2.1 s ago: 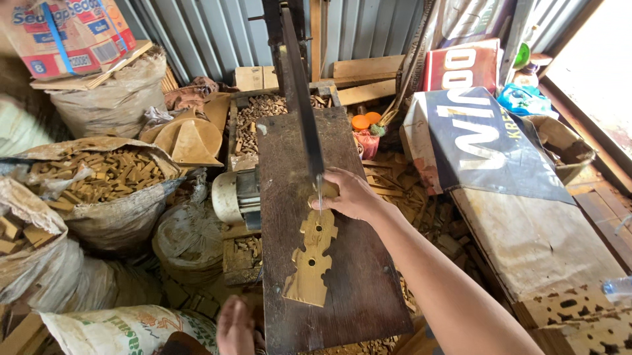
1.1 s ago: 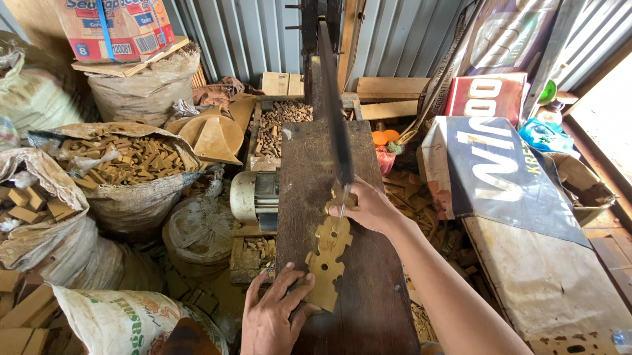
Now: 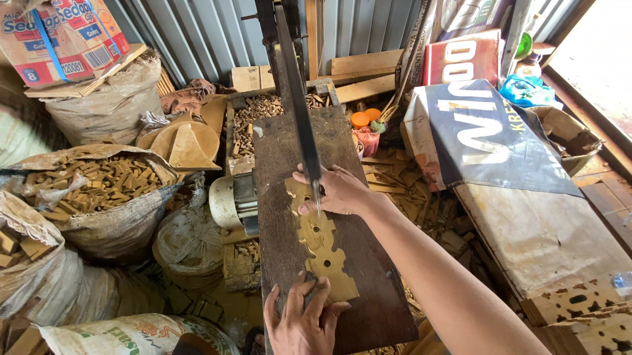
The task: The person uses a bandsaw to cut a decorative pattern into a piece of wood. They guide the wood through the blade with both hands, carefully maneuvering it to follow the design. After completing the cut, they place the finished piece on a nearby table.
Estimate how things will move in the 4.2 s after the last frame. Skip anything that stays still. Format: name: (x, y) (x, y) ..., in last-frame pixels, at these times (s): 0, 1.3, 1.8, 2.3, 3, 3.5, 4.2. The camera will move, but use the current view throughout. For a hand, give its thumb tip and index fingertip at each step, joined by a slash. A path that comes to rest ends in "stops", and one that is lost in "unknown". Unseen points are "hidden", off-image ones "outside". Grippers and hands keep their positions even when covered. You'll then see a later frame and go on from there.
notched decorative wooden piece: (320, 240) (319, 234) (315, 232) (309, 226) (309, 231) (307, 234) (301, 243)
left hand: (346, 307)/(330, 289) (353, 294)/(334, 280) (358, 292)/(336, 287) (347, 285)/(339, 278) (265, 236)/(270, 215) (257, 246)/(263, 235) (248, 300)/(264, 270)
right hand: (301, 215)/(293, 176) (296, 213)/(287, 175) (326, 195)/(322, 177) (346, 273)/(340, 255) (341, 288)/(342, 251) (356, 270)/(344, 241) (363, 241)/(336, 224)

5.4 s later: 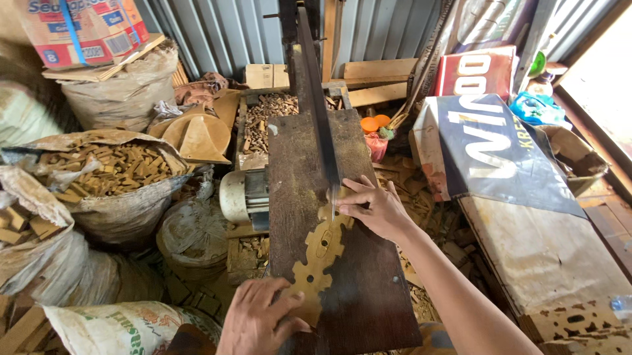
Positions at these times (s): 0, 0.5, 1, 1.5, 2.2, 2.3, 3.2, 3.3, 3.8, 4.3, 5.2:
notched decorative wooden piece: (322, 252) (328, 251) (330, 249) (330, 247) (329, 242) (329, 242) (329, 237) (329, 236) stops
left hand: (311, 328)/(299, 303) (341, 326)/(324, 311) (354, 324)/(335, 310) (356, 320)/(338, 308) (354, 314)/(337, 303) (354, 313)/(337, 303) (358, 303)/(337, 293) (356, 303)/(338, 294) (360, 296)/(341, 291) (365, 294)/(345, 285) (277, 234)/(306, 205)
right hand: (342, 214)/(335, 209) (334, 208)/(326, 206) (331, 207)/(321, 206) (328, 206)/(320, 204) (325, 199)/(318, 200) (327, 198)/(317, 201) (326, 196)/(315, 195) (324, 195)/(315, 194) (322, 195)/(312, 194) (327, 189)/(315, 186) (337, 290)/(348, 257)

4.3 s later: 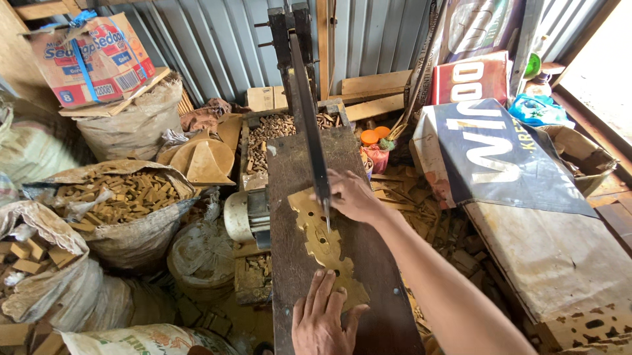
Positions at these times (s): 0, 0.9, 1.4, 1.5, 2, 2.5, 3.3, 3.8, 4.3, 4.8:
notched decorative wooden piece: (325, 246) (323, 247) (322, 247) (322, 247) (317, 251) (318, 254) (315, 260) (320, 262) (321, 262) (327, 264)
left hand: (366, 307)/(346, 299) (276, 252)/(303, 222) (265, 241)/(295, 220) (264, 242)/(293, 222) (267, 265)/(282, 245) (272, 294)/(268, 274) (292, 317)/(286, 292) (316, 328)/(300, 303) (295, 332)/(301, 311) (320, 340)/(321, 319)
right hand: (323, 205)/(311, 202) (336, 304)/(346, 271) (348, 303)/(352, 266) (355, 304)/(353, 264) (375, 286)/(354, 254) (378, 268)/(353, 246) (354, 239)/(344, 231) (347, 228)/(342, 220) (345, 224)/(340, 218) (337, 221)/(339, 218)

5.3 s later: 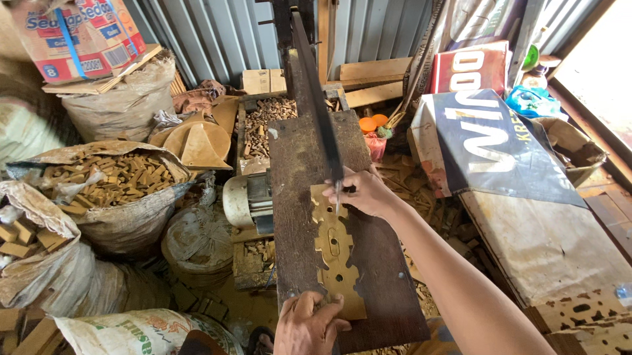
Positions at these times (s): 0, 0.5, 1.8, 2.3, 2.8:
notched decorative wooden piece: (335, 248) (336, 246) (333, 238) stops
left hand: (349, 329)/(342, 305) (351, 324)/(347, 304) (351, 315)/(346, 294) stops

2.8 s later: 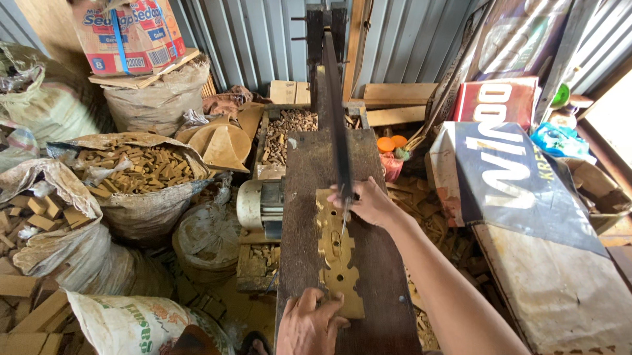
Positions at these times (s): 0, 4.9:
left hand: (345, 327)/(343, 304) (296, 197)/(314, 190)
right hand: (334, 209)/(331, 205) (311, 297)/(368, 275)

